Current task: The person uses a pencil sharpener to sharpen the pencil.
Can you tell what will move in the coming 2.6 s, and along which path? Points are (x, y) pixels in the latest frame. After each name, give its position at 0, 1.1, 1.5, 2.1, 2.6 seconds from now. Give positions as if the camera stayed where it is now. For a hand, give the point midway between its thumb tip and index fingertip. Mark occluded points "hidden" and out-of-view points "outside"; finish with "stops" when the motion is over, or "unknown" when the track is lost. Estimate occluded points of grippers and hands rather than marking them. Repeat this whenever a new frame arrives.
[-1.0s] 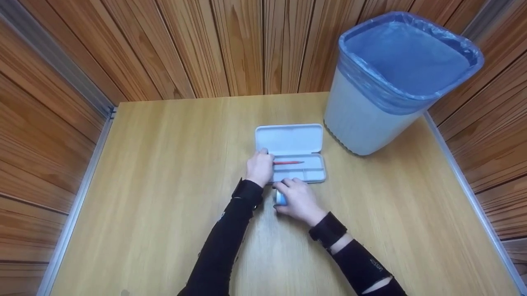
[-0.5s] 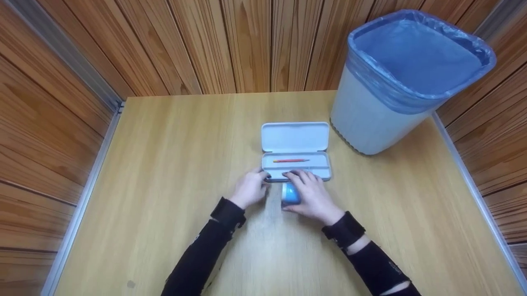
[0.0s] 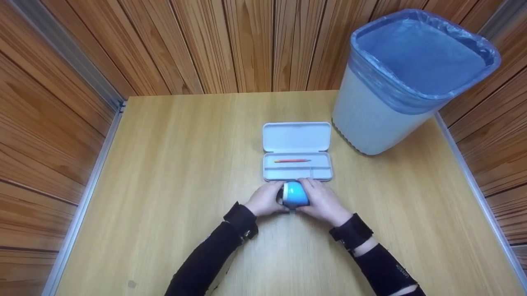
clear gray shavings drawer: (281, 198) (265, 192) (265, 190) (262, 192) (268, 176)
white trash bin with blue liner: (403, 84) (403, 84) (403, 84) (404, 86) (414, 103)
left hand: (293, 198) (264, 194) (264, 192) (261, 196) (267, 180)
right hand: (301, 195) (301, 195) (347, 154) (428, 105) (409, 123)

